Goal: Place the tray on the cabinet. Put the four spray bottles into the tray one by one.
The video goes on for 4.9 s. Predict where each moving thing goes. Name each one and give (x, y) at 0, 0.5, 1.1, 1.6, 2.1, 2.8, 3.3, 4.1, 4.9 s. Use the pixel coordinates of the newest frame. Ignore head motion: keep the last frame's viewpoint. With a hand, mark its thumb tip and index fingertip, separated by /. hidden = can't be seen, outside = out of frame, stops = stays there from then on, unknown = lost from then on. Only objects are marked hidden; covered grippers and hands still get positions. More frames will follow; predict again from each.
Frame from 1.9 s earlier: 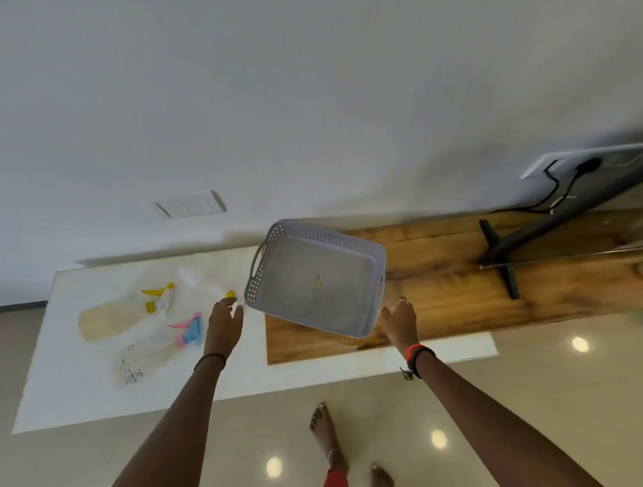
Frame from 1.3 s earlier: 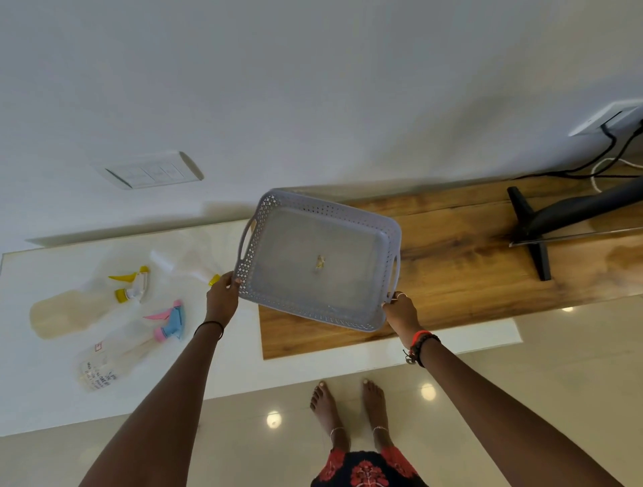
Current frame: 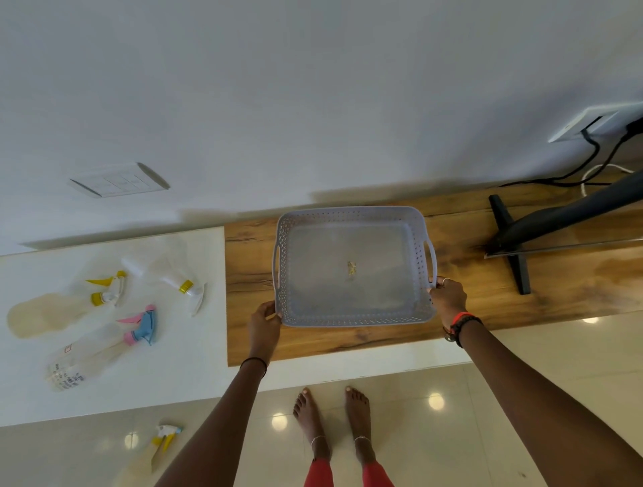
spray bottle with blue and pink head: (96, 353) (96, 353) (96, 353) (96, 353) (93, 347) (99, 341) (212, 294) (311, 247) (313, 244)
left hand: (282, 315)/(279, 305) (277, 315)/(269, 306) (178, 356)/(179, 347) (82, 374)/(59, 350) (91, 381)/(68, 340) (113, 378)/(84, 344) (220, 329)/(187, 284) (315, 271)/(301, 234) (304, 260)/(291, 225)
right hand: (432, 289)/(429, 282) (428, 281)/(443, 277) (325, 275)/(338, 268) (159, 336)/(175, 331) (105, 354)/(109, 369) (96, 355)/(104, 340) (227, 307)/(228, 287) (321, 266)/(320, 236) (322, 260)/(331, 236)

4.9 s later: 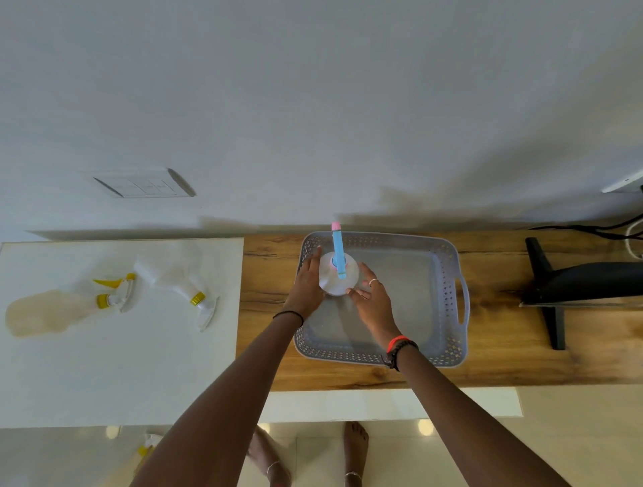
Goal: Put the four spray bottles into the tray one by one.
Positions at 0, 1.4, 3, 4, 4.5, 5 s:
clear spray bottle with white head: (177, 278) (178, 274) (349, 343) (400, 284) (401, 269) (405, 269)
left hand: (327, 286)/(317, 247) (160, 279)/(137, 253) (331, 360)/(324, 325) (390, 285)/(389, 280) (395, 273)/(388, 269) (374, 293)/(379, 290)
right hand: (349, 290)/(359, 264) (195, 270)/(195, 257) (363, 344)/(356, 333) (425, 279)/(414, 266) (422, 271)/(416, 263) (420, 306)/(419, 298)

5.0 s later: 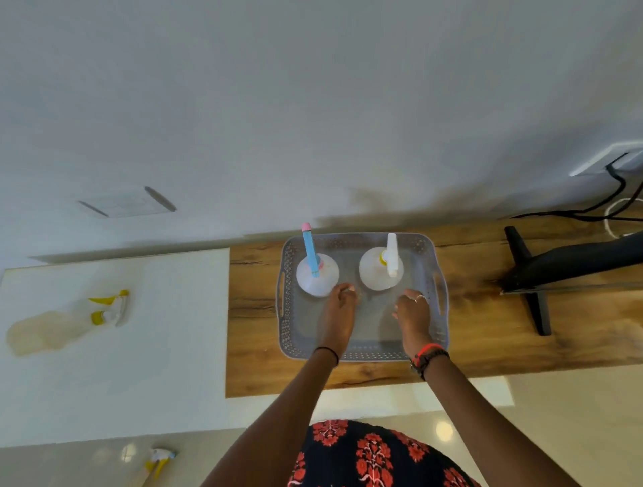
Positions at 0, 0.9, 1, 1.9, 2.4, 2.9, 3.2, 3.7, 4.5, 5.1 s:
yellowish spray bottle with yellow nozzle: (55, 329) (55, 329) (55, 329) (78, 315) (122, 322) (226, 338) (298, 333) (320, 323) stops
left hand: (352, 290)/(357, 287) (83, 366)/(90, 360) (52, 360)/(56, 353) (75, 343)/(52, 314) (125, 350)/(103, 313) (235, 376)/(217, 318) (305, 368)/(285, 313) (326, 356)/(310, 308) (322, 351)/(306, 301) (283, 386)/(262, 351)
right hand: (401, 301)/(401, 293) (181, 333)/(183, 330) (148, 334)/(148, 335) (94, 334)/(97, 335) (130, 317)/(130, 316) (251, 336)/(252, 322) (315, 335)/(318, 317) (336, 328)/(340, 312) (335, 328)/(339, 314) (354, 372)/(353, 357)

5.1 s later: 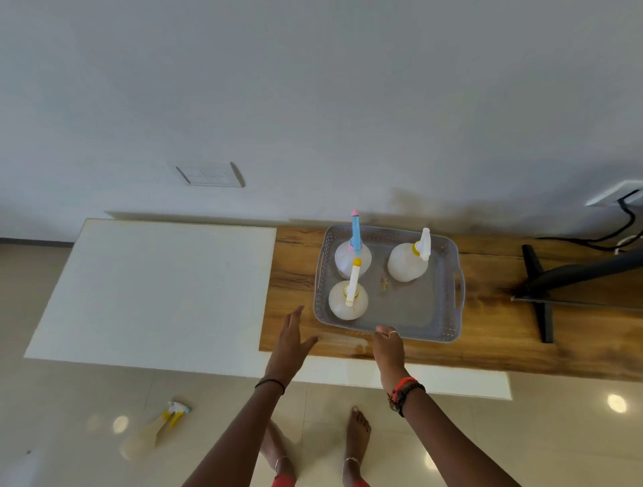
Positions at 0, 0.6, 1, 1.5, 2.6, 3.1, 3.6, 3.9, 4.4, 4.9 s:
yellowish spray bottle with blue nozzle tip: (148, 437) (148, 437) (148, 437) (148, 437) (155, 430) (129, 443) (129, 434) (178, 415) (298, 389) (409, 332)
left hand: (318, 339)/(302, 310) (188, 400)/(195, 398) (84, 461)/(98, 465) (116, 469)/(111, 457) (161, 450)/(145, 430) (132, 475)/(114, 435) (134, 475)/(117, 413) (180, 457)/(162, 391) (307, 426)/(294, 358) (418, 369)/(394, 314)
right hand: (377, 339)/(376, 330) (262, 390)/(264, 377) (168, 441)/(172, 432) (150, 455)/(149, 454) (173, 437)/(168, 437) (136, 439)/(135, 443) (139, 428)/(145, 421) (186, 416)/(192, 405) (324, 387)/(320, 380) (431, 337)/(429, 331)

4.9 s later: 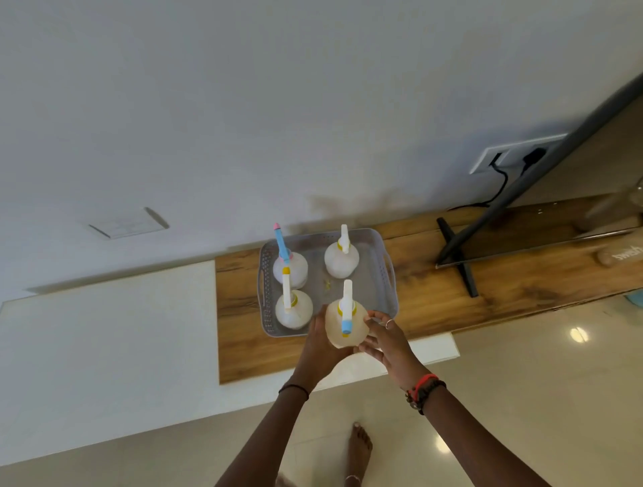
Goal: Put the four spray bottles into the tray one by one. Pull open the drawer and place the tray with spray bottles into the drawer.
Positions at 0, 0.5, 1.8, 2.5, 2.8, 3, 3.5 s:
yellowish spray bottle with blue nozzle tip: (347, 321) (353, 294) stops
left hand: (360, 352)/(331, 308) (360, 318)/(337, 283) (360, 315)/(335, 285) (342, 335)/(335, 317) (319, 361)/(316, 347) (304, 382)/(303, 372) (288, 415)/(285, 411)
right hand: (365, 319)/(364, 315) (367, 295)/(367, 292) (366, 294)/(364, 290) (382, 314)/(377, 310) (388, 329)/(385, 325) (400, 341)/(396, 337) (429, 373)/(426, 369)

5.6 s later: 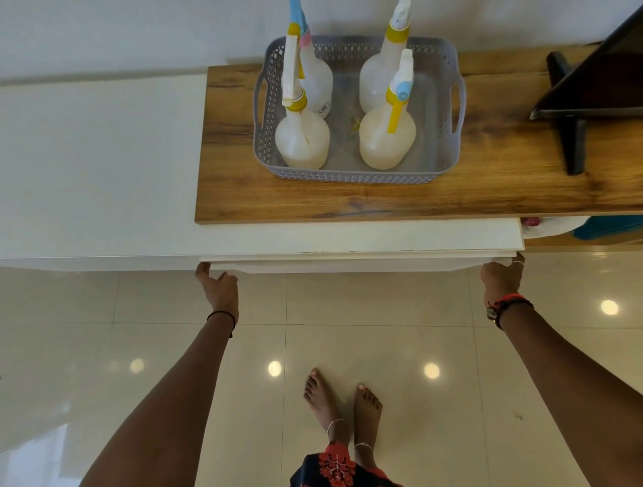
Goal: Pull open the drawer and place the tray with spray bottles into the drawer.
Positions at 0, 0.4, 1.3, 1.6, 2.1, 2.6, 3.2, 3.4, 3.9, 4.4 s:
white cabinet drawer: (364, 263) (362, 269) (354, 272) (355, 283) (353, 299) (355, 321) (356, 342) (357, 348) (357, 357) (356, 359)
left hand: (232, 281)/(209, 263) (224, 288)/(203, 268) (306, 303)/(321, 265) (305, 322)/(320, 281) (312, 325)/(321, 313) (319, 355)/(323, 352) (314, 407)/(322, 404) (313, 422)/(323, 421) (313, 441)/(323, 440) (310, 363)/(312, 366)
right hand: (493, 270)/(513, 254) (491, 283)/(518, 267) (388, 292)/(372, 261) (391, 305)/(373, 278) (396, 334)/(372, 307) (391, 358)/(378, 356) (391, 400)/(380, 403) (390, 416)/(381, 416) (388, 440)/(381, 437) (395, 387)/(393, 381)

